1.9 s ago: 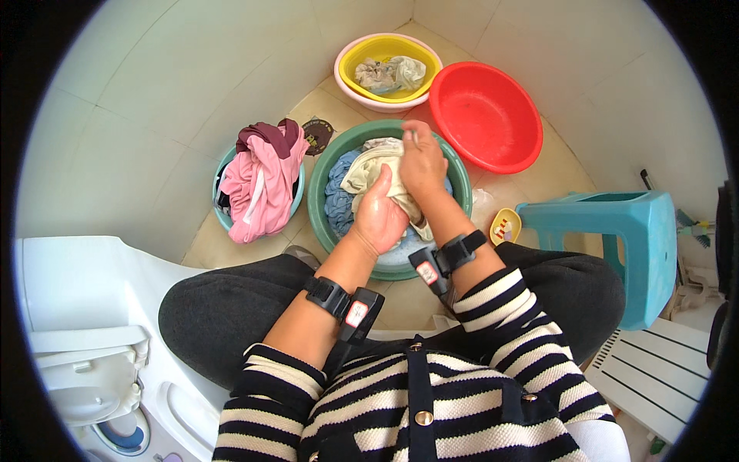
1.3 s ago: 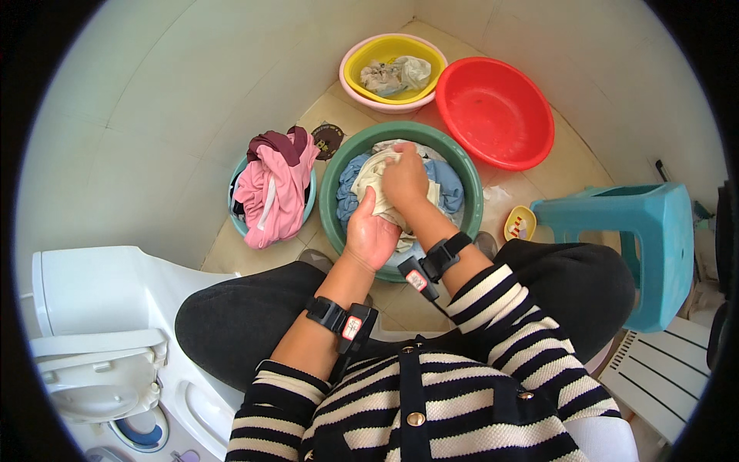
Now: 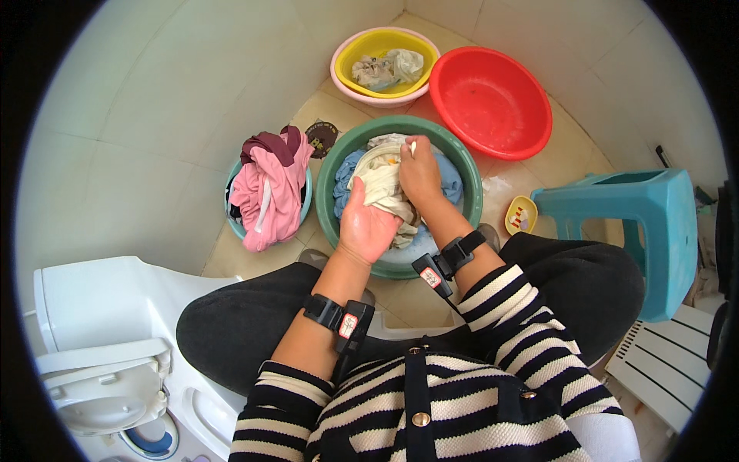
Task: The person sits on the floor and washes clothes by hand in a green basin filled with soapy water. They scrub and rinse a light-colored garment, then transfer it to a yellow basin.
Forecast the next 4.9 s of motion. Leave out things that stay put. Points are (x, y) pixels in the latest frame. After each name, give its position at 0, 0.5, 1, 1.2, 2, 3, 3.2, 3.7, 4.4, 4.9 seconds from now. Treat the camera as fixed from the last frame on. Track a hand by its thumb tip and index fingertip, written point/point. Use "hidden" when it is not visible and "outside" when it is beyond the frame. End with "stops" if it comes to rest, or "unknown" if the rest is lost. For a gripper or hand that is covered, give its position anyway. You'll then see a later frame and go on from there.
cream-colored garment: (385, 182) (385, 185) (393, 199) (388, 203) (407, 187) (377, 183) (384, 186) (391, 195) (377, 181) (371, 178)
white soap bar: (412, 148) (411, 152) (400, 143) (395, 160) (340, 195) (395, 156) (404, 150) (421, 145) (395, 139) (384, 154)
left hand: (359, 175)/(394, 164) (358, 178)/(389, 166) (363, 177)/(377, 172) (367, 177)/(379, 173) (375, 179)/(391, 165) (389, 187)/(411, 177) (377, 178)/(401, 168) (361, 172)/(389, 159) (336, 164)/(363, 147) (350, 173)/(381, 159)
right hand: (400, 148)/(406, 140) (396, 147)/(400, 145) (377, 157)/(380, 146) (368, 148)/(365, 140) (340, 190)/(335, 185) (386, 160)/(391, 147) (391, 154)/(396, 137) (401, 143)/(403, 144) (389, 150)/(388, 137) (375, 155)/(380, 146)

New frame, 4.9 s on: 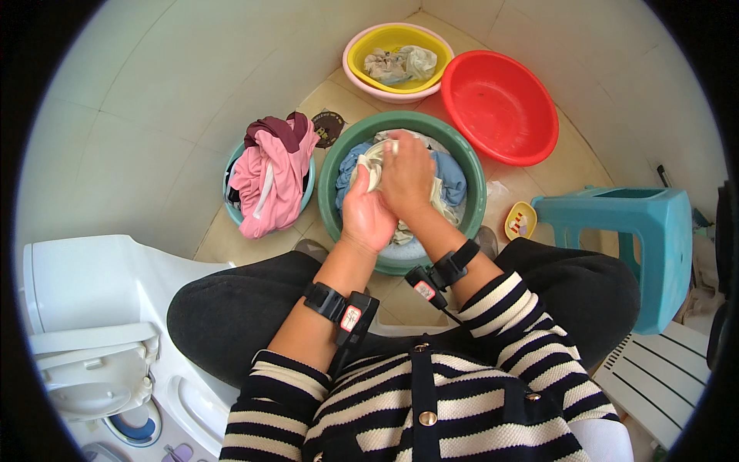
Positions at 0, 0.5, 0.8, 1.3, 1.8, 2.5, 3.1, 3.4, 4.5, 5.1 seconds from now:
cream-colored garment: (379, 171) (384, 173) (384, 173) (417, 184) (385, 171) (372, 171) (380, 170) (422, 188) (404, 186) (395, 188)
white soap bar: (394, 148) (407, 146) (409, 147) (351, 181) (413, 147) (384, 157) (407, 145) (361, 194) (433, 143) (430, 193)
left hand: (359, 163)/(391, 153) (363, 165)/(391, 153) (359, 165)/(387, 151) (355, 165)/(378, 151) (393, 179)/(411, 171) (385, 176)/(406, 166) (389, 177)/(411, 167) (368, 169)/(392, 156) (370, 162)/(383, 145) (349, 163)/(383, 153)
right hand: (385, 148)/(390, 140) (394, 146)/(397, 137) (401, 149)/(401, 142) (348, 178)/(346, 166) (397, 142)/(396, 138) (371, 163)/(372, 151) (398, 145)/(393, 140) (362, 190)/(353, 181) (408, 143)/(412, 139) (399, 173)/(401, 178)

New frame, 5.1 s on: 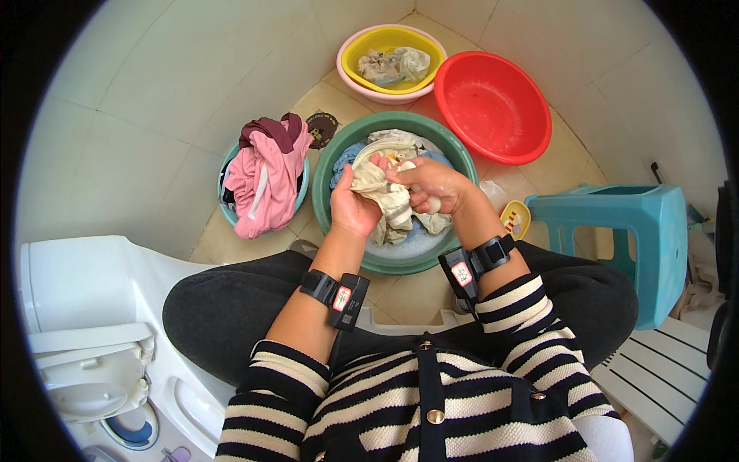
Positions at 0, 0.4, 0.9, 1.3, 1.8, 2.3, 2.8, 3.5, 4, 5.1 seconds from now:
cream-colored garment: (388, 187) (376, 174) (424, 191) (401, 184) (391, 184) (415, 184) (391, 186) (384, 189) (374, 175) (399, 185)
white soap bar: (423, 192) (386, 155) (369, 173) (435, 160) (396, 170) (342, 186) (417, 156) (415, 129) (398, 153) (451, 143)
left hand: (343, 163)/(376, 153) (354, 161)/(383, 148) (360, 164)/(392, 155) (357, 158)/(387, 150) (371, 165)/(379, 158) (357, 158)/(376, 146) (349, 145)/(369, 156) (353, 160)/(384, 148) (372, 174)/(406, 159) (419, 203)/(427, 179)
right hand: (393, 172)/(395, 177) (381, 160)/(385, 152) (371, 166)/(370, 156) (420, 148)/(411, 155) (397, 143)/(384, 150) (351, 172)/(345, 157) (392, 151)/(394, 154) (385, 126)/(380, 121) (374, 153)/(380, 132) (425, 137)/(423, 134)

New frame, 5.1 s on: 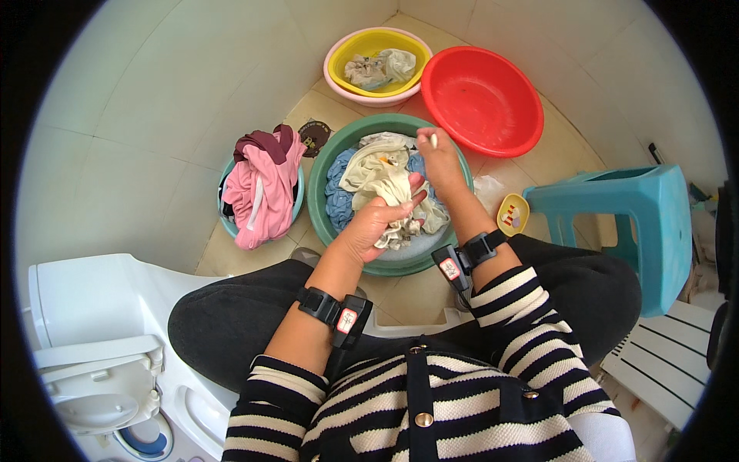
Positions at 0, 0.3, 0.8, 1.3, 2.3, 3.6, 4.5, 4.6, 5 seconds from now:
cream-colored garment: (388, 187) (387, 156) (398, 191) (383, 191) (406, 173) (369, 178) (358, 173) stops
white soap bar: (434, 141) (360, 179) hidden hidden (509, 214) stops
left hand: (408, 204)/(417, 179) (409, 217)/(413, 200) (366, 162)/(382, 162) (308, 160)/(321, 149) (352, 154)/(380, 145) (400, 168)/(411, 160) (375, 170)/(392, 164) (382, 170)/(401, 162) (385, 167)/(399, 163)
right hand: (412, 137)/(410, 134) (363, 176)/(360, 164) (512, 165)/(504, 177) (506, 210)/(507, 213) (365, 179)/(371, 159) (401, 141)/(400, 150) (367, 170)/(375, 173) (373, 165)/(383, 166) (382, 162)/(383, 162)

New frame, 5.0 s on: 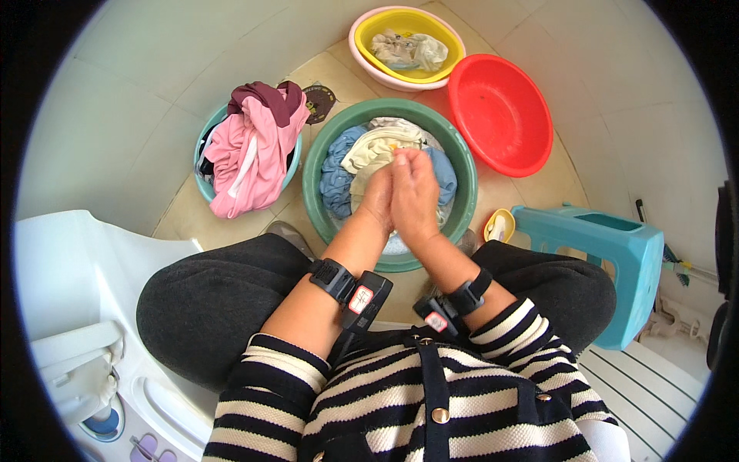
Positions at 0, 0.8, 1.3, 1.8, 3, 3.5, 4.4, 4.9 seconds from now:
cream-colored garment: (374, 157) (392, 170) (385, 144) (376, 146) (378, 161) (378, 160) (408, 146) (392, 160)
left hand: (401, 158)/(416, 157) (365, 131)/(391, 131) (401, 141)/(424, 141) (397, 150)/(415, 145) (409, 160)/(431, 157) (407, 159)/(428, 157) (381, 148)/(414, 143) (408, 163)/(413, 156)
right hand: (407, 154)/(404, 154) (409, 151)/(401, 164) (383, 174)/(397, 185) (387, 157)/(397, 170) (418, 142)/(420, 157) (407, 153)/(407, 163) (379, 168)/(387, 152) (430, 139)/(423, 146)

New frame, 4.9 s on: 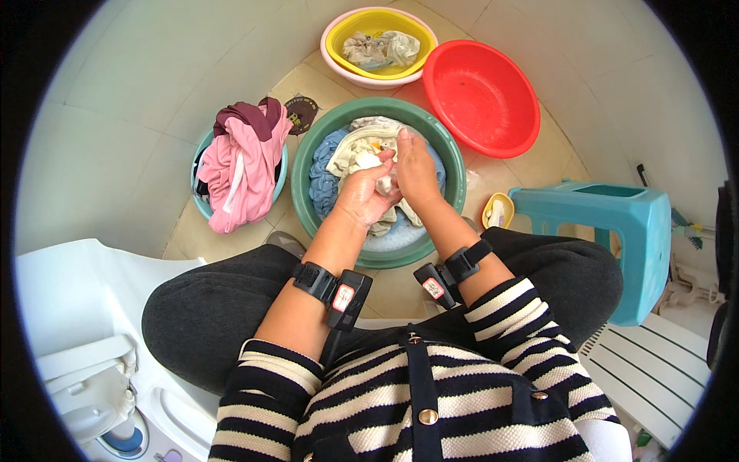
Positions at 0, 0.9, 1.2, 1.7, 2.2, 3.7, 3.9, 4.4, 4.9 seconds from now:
cream-colored garment: (372, 157) (375, 160) (379, 162) (369, 156) (363, 147) (374, 154) (374, 154) (383, 173) (378, 161)
left hand: (386, 158)/(392, 151) (343, 143)/(377, 141) (349, 143)/(369, 141) (376, 153)/(396, 148) (372, 151)/(389, 142) (386, 146)/(395, 147) (384, 144)/(385, 154) (363, 146)/(391, 141) (380, 146)/(411, 160)
right hand: (404, 131)/(403, 140) (369, 166)/(377, 164) (350, 187)/(371, 188) (357, 176)/(373, 180) (366, 171)/(370, 150) (408, 130)/(400, 135) (414, 127)/(406, 134) (401, 162)/(388, 137) (384, 171)/(379, 155)

